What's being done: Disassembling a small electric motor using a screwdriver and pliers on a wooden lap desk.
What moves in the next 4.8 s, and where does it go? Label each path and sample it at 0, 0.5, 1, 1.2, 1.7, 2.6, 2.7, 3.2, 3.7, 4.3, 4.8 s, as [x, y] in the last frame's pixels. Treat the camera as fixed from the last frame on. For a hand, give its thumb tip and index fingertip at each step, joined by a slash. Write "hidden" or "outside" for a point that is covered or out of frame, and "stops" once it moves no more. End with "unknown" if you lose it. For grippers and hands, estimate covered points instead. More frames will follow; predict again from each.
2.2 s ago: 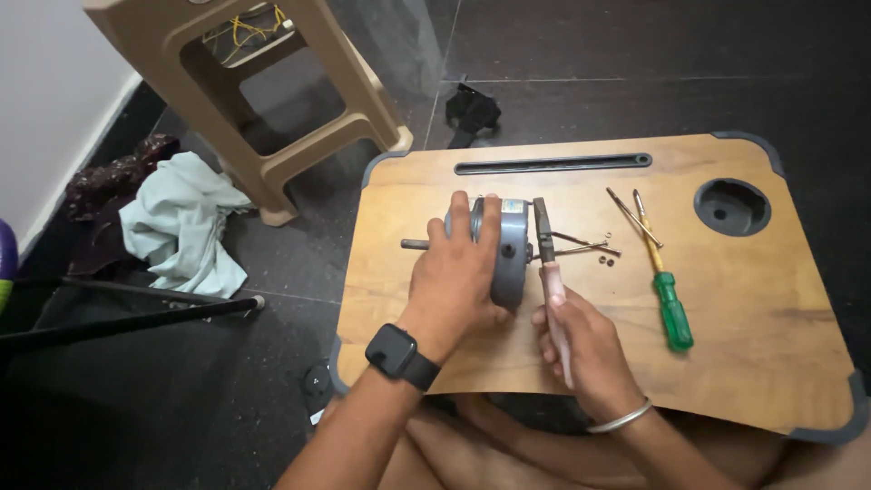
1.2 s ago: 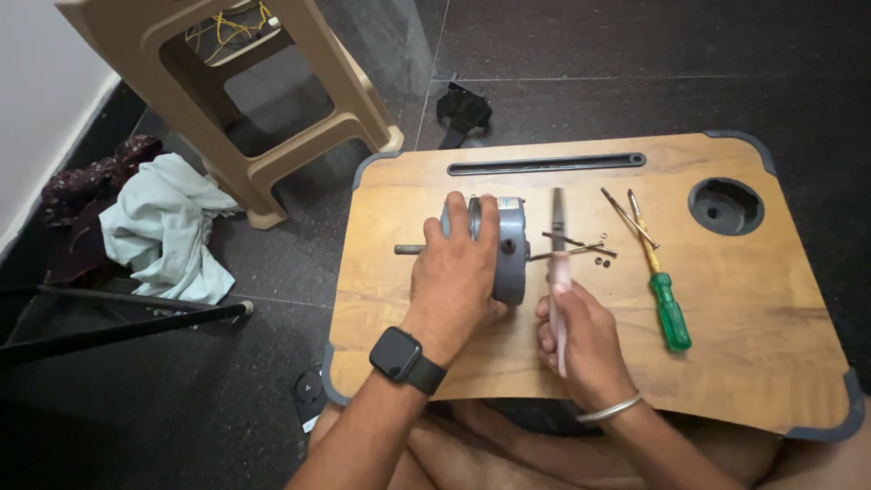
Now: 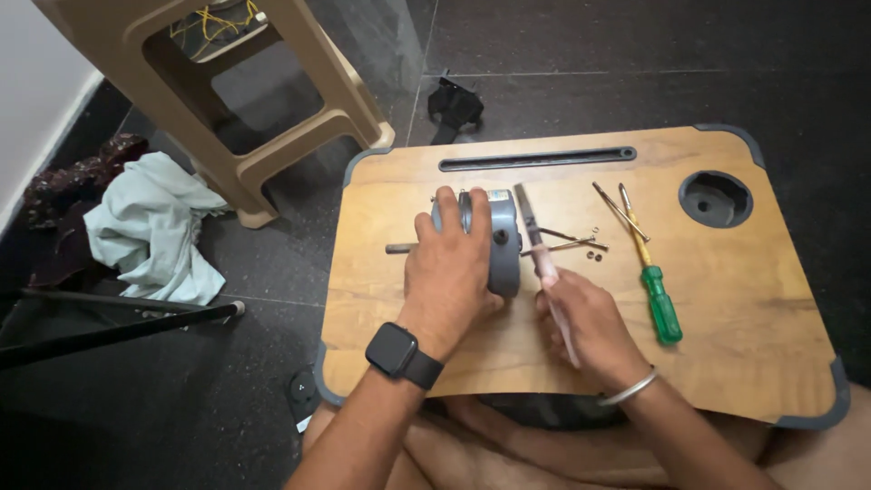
grey electric motor: [483, 242] [483, 243] [485, 244] [487, 238] [494, 244] [491, 239] [495, 244] [505, 258] [504, 243] stops
pink-handled pliers: [543, 261] [539, 265] [548, 264] [554, 266] [563, 330] [551, 356] [563, 361] [631, 366] [642, 306] [613, 279] [614, 304]
long thin bolt: hidden hidden hidden hidden hidden hidden hidden hidden [550, 288] [535, 277] [536, 281]
left hand: [489, 303]/[474, 191] [491, 306]/[474, 191] [493, 306]/[479, 190] [529, 311]/[488, 194] [479, 286]/[485, 181] [485, 299]/[493, 184] [487, 303]/[500, 187] [530, 291]/[538, 209] [545, 220]/[513, 184] [539, 212]/[514, 181] [534, 219]/[509, 190]
right hand: [553, 284]/[540, 301] [551, 282]/[541, 306] [560, 283]/[545, 297] [564, 284]/[550, 297] [570, 348]/[565, 337] [538, 395]/[549, 358] [541, 405]/[550, 356] [645, 413]/[609, 377] [688, 352]/[664, 283] [668, 297]/[641, 243] [646, 322]/[636, 292]

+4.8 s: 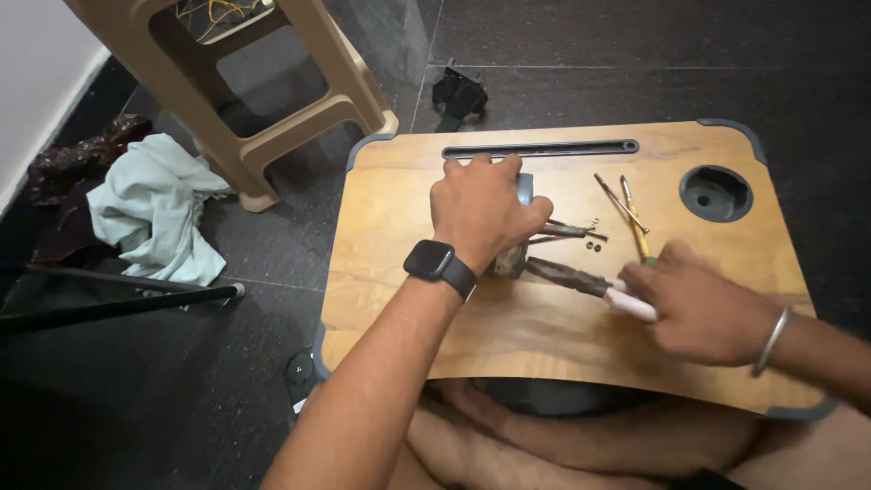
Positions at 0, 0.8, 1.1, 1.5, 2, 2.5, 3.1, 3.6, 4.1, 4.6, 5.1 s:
grey electric motor: [501, 231] [506, 233] [508, 234] [512, 233] [514, 228] [508, 234] [493, 241] [493, 251] [492, 269] [496, 259] [493, 258]
pink-handled pliers: [610, 293] [655, 289] [651, 274] [667, 290] [704, 313] [738, 278] [724, 240] [731, 275] [754, 291] [743, 281] [705, 365]
long thin bolt: [535, 263] [537, 269] [545, 260] [549, 266] [572, 276] [622, 213] [573, 209] stops
left hand: [536, 204]/[513, 176] [540, 212]/[514, 191] [543, 203]/[510, 195] [547, 207]/[512, 193] [552, 208]/[517, 194] [542, 224]/[518, 189] [530, 257]/[514, 204] [527, 267]/[502, 213] [490, 340]/[497, 220] [514, 318]/[452, 219] [509, 324]/[436, 221]
right hand: [641, 310]/[632, 281] [719, 335]/[663, 304] [711, 327]/[670, 269] [751, 340]/[697, 311] [761, 352]/[727, 300] [784, 346]/[759, 302] [724, 287]/[750, 250] [707, 303]/[765, 280] [659, 323]/[685, 311] [735, 327]/[804, 302] [738, 446]/[698, 366]

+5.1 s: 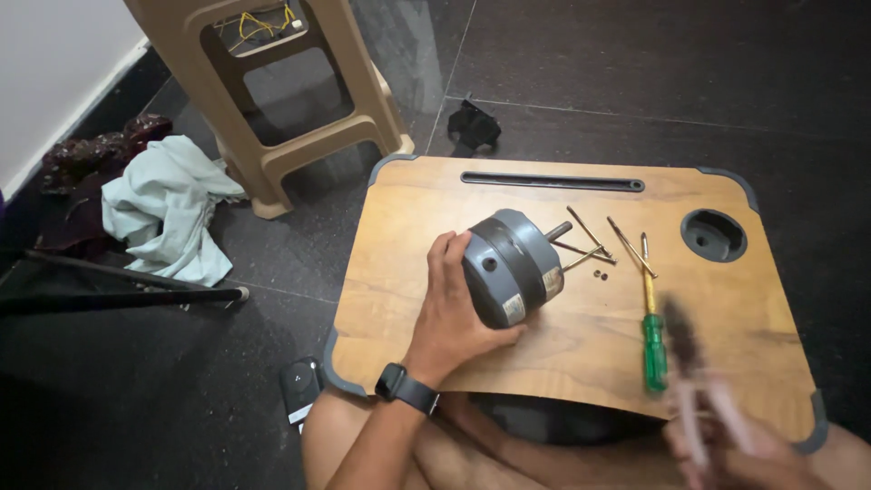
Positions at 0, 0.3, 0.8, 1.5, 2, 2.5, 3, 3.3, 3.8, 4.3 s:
grey electric motor: [510, 268] [507, 266] [502, 263] [495, 256] [476, 244] [494, 244] [488, 231] [498, 243] [495, 252] [479, 224]
pink-handled pliers: [694, 384] [622, 366] [557, 353] [528, 367] [595, 335] [584, 337] [592, 330] [594, 313] [585, 319] [567, 303]
left hand: [521, 332]/[462, 230] [520, 327]/[459, 233] [518, 323]/[452, 232] [521, 310]/[441, 227] [502, 265]/[422, 259] [489, 303]/[481, 204] [505, 277]/[461, 206] [468, 280]/[451, 205] [454, 268]/[439, 276] [475, 258]/[440, 179]
right hand: [723, 463]/[686, 386] [605, 434]/[592, 352] [575, 415]/[556, 355] [566, 392]/[555, 336] [587, 383]/[599, 331] [570, 382]/[583, 335] [577, 376]/[595, 330] [585, 356]/[596, 313] [566, 347]/[586, 318] [551, 329]/[565, 298]

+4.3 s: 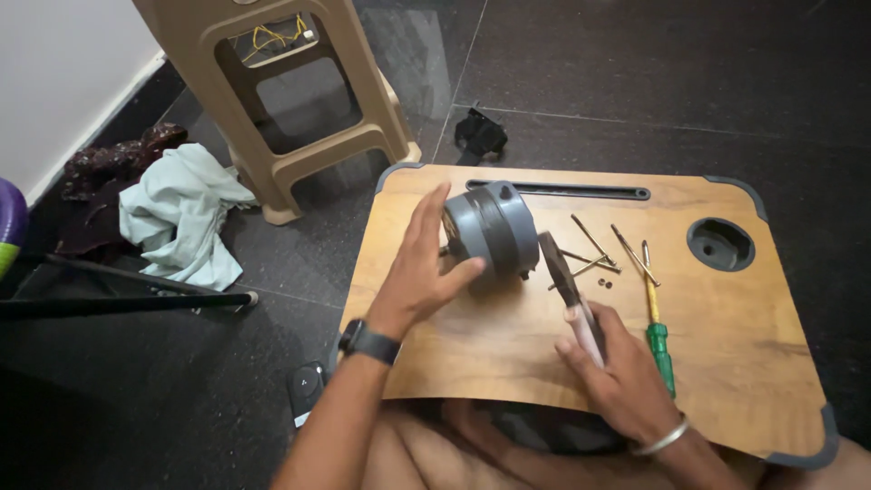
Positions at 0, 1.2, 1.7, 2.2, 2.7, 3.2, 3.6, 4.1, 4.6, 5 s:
grey electric motor: [490, 234] [505, 249] [509, 252] [507, 248] [499, 240] [491, 229] [501, 242] [499, 244] [501, 249] [499, 234]
pink-handled pliers: [578, 316] [566, 323] [575, 339] [575, 330] [569, 305] [577, 280] [584, 289] [722, 318] [682, 314] [682, 314]
left hand: [485, 268]/[450, 188] [514, 281]/[460, 235] [506, 276]/[469, 231] [521, 298]/[471, 206] [506, 276]/[457, 198] [494, 269]/[455, 194] [503, 286]/[467, 199] [502, 293]/[467, 201] [501, 295]/[470, 204] [502, 284]/[467, 196]
right hand: [562, 341]/[577, 310] [561, 348]/[582, 301] [561, 364]/[581, 315] [559, 351]/[584, 303] [560, 326]/[574, 297] [550, 323]/[566, 300] [567, 330]/[586, 302] [712, 350]/[773, 333] [497, 198]/[500, 183] [576, 327]/[588, 326]

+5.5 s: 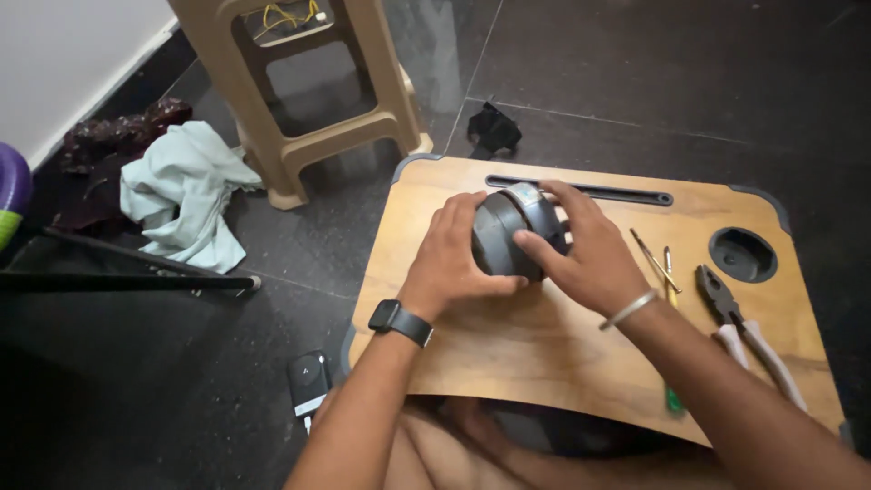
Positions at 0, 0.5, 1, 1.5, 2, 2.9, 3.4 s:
left hand: [520, 284]/[482, 193] [516, 300]/[493, 204] [517, 295]/[493, 201] [517, 295]/[494, 202] stops
right hand: [528, 233]/[546, 199] [501, 186]/[510, 197] [562, 301]/[545, 211] [558, 290]/[528, 188] [564, 296]/[551, 214] [571, 251]/[569, 201] [565, 197]/[583, 155]

